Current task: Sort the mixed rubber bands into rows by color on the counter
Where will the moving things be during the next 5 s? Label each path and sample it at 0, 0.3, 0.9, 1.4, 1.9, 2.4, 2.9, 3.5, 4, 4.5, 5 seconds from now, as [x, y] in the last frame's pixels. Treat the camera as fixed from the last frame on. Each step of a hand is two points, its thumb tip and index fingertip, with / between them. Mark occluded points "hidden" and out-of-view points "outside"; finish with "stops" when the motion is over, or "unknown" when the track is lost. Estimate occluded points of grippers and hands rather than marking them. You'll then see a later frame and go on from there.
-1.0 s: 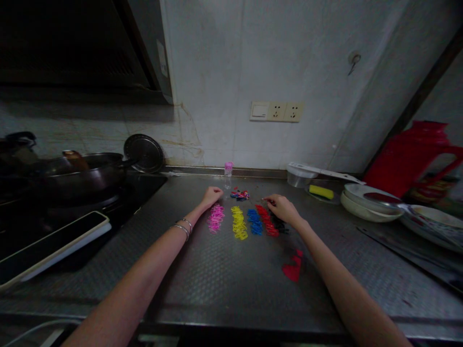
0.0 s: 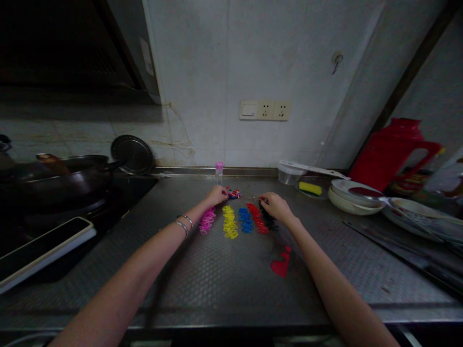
black rubber band: [229, 195] [235, 195] [265, 209] hidden hidden hidden hidden hidden hidden hidden hidden
pink rubber band: hidden hidden hidden hidden hidden hidden [238, 195] [231, 192] [210, 205] hidden hidden
left hand: [228, 197]/[229, 198] [234, 196]/[235, 197] [264, 212]/[265, 211] [222, 190]/[220, 196] [210, 191]/[209, 196] [209, 191]/[209, 197] [210, 191]/[209, 197] [209, 190]/[208, 197] [208, 191]/[208, 197] [209, 192]/[209, 197] [210, 196]/[211, 198]
right hand: [262, 201]/[258, 199] [267, 199]/[262, 196] [271, 199]/[266, 196] [267, 200]/[263, 198] [259, 199]/[254, 196] [245, 195]/[239, 191] [240, 195]/[237, 193] [231, 194]/[230, 193] [211, 212]/[210, 209] [260, 200]/[258, 197] [268, 202]/[266, 201]

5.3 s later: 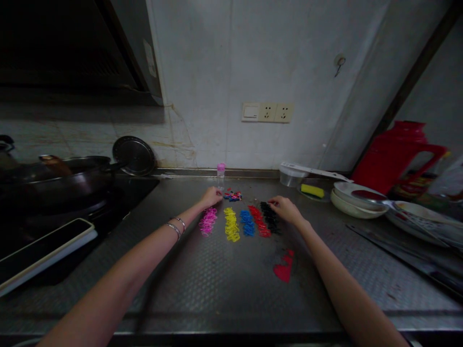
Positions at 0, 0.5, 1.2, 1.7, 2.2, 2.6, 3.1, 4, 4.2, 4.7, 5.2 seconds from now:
yellow rubber band: hidden [225, 197] [238, 205] hidden hidden hidden hidden hidden hidden hidden hidden
pink rubber band: hidden hidden hidden hidden hidden hidden [239, 197] [216, 206] [211, 209] hidden hidden
left hand: [222, 198]/[224, 196] [224, 198]/[226, 199] [237, 207]/[239, 209] [230, 201]/[231, 203] [216, 192]/[217, 198] [215, 191]/[217, 198] [214, 191]/[216, 198] [213, 191]/[215, 197] [213, 191]/[215, 197] [213, 192]/[215, 195] [218, 197]/[220, 196]
right hand: [271, 205]/[268, 204] [271, 205]/[269, 204] [271, 205]/[268, 204] [271, 205]/[269, 204] [270, 204]/[267, 203] [253, 199]/[251, 199] [241, 199]/[242, 199] [217, 208]/[217, 208] [213, 211]/[212, 211] [248, 201]/[246, 201] [266, 200]/[264, 200]

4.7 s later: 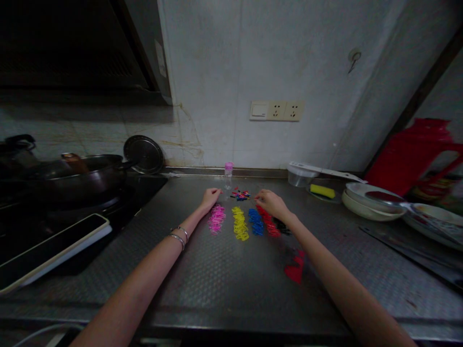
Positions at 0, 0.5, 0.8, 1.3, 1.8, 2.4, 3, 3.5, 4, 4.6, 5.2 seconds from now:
black rubber band: hidden hidden hidden [234, 194] [252, 197] [273, 205] hidden hidden hidden hidden hidden
red rubber band: hidden hidden hidden hidden hidden hidden hidden hidden [245, 195] [247, 192] [261, 202]
left hand: [221, 190]/[223, 194] [226, 196]/[227, 195] [230, 197]/[233, 196] [233, 196]/[234, 197] [250, 197]/[252, 198] [272, 206]/[271, 205] [218, 187]/[218, 192] stops
right hand: [257, 200]/[255, 200] [275, 199]/[273, 199] [276, 200]/[273, 200] [277, 200]/[275, 200] [282, 200]/[280, 200] [284, 200]/[282, 200] [282, 201]/[280, 201] [264, 198]/[262, 196] [247, 198]/[243, 195] [247, 193]/[245, 193] [263, 202]/[260, 203]

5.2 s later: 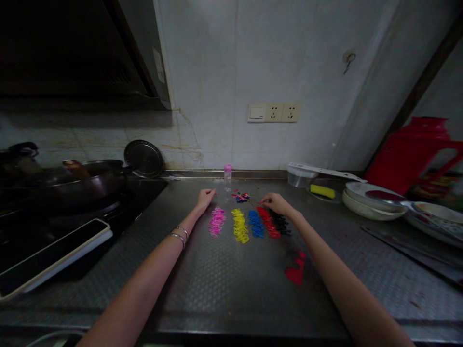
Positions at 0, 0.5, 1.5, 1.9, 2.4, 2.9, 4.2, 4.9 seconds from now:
pink rubber band: hidden hidden [240, 197] [241, 195] [225, 194] [220, 203] [220, 205] [216, 210]
left hand: [216, 189]/[217, 195] [221, 195]/[221, 198] [242, 200]/[243, 199] [241, 195]/[240, 195] [224, 195]/[225, 195] [217, 203]/[220, 204] [216, 205]/[218, 206] [217, 209]/[217, 210]
right hand: [263, 204]/[260, 204] [267, 200]/[264, 199] [268, 200]/[265, 200] [268, 200]/[265, 200] [265, 201]/[260, 201] [242, 202]/[236, 198] [226, 206]/[221, 207] [233, 203]/[227, 202]

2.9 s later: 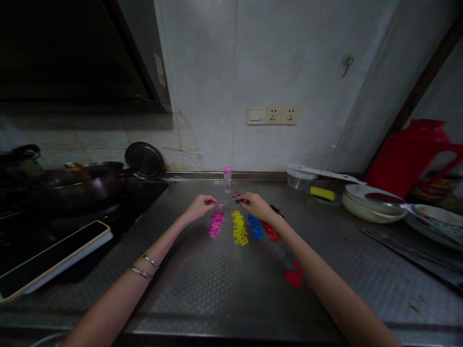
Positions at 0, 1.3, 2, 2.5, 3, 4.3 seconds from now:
blue rubber band: hidden hidden hidden hidden [247, 201] [254, 210]
right hand: [242, 204]/[236, 200] [226, 208]/[220, 209] [232, 205]/[227, 204] [258, 197]/[254, 196] [249, 203]/[246, 202] [256, 210]/[254, 212]

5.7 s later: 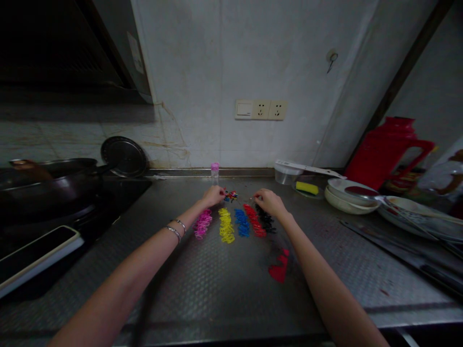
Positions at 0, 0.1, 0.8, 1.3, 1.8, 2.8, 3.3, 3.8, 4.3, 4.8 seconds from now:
black rubber band: [225, 196] [228, 196] [259, 204] hidden hidden hidden hidden hidden hidden hidden
blue rubber band: hidden hidden hidden hidden hidden [239, 192] [240, 194] [240, 194] [239, 205] hidden
left hand: [225, 197]/[226, 198] [228, 197]/[229, 197] [256, 205]/[258, 204] [212, 191]/[212, 194] [207, 190]/[209, 196] [206, 191]/[208, 196] [206, 192]/[208, 196] [205, 192]/[208, 196] [206, 192]/[209, 196] [211, 193]/[213, 197]
right hand: [256, 198]/[254, 198] [259, 197]/[256, 197] [269, 197]/[266, 196] [266, 198]/[264, 198] [251, 198]/[249, 196] [241, 193]/[240, 193] [241, 195]/[240, 195] [242, 195]/[241, 196] [242, 204]/[240, 205] [249, 201]/[246, 202]

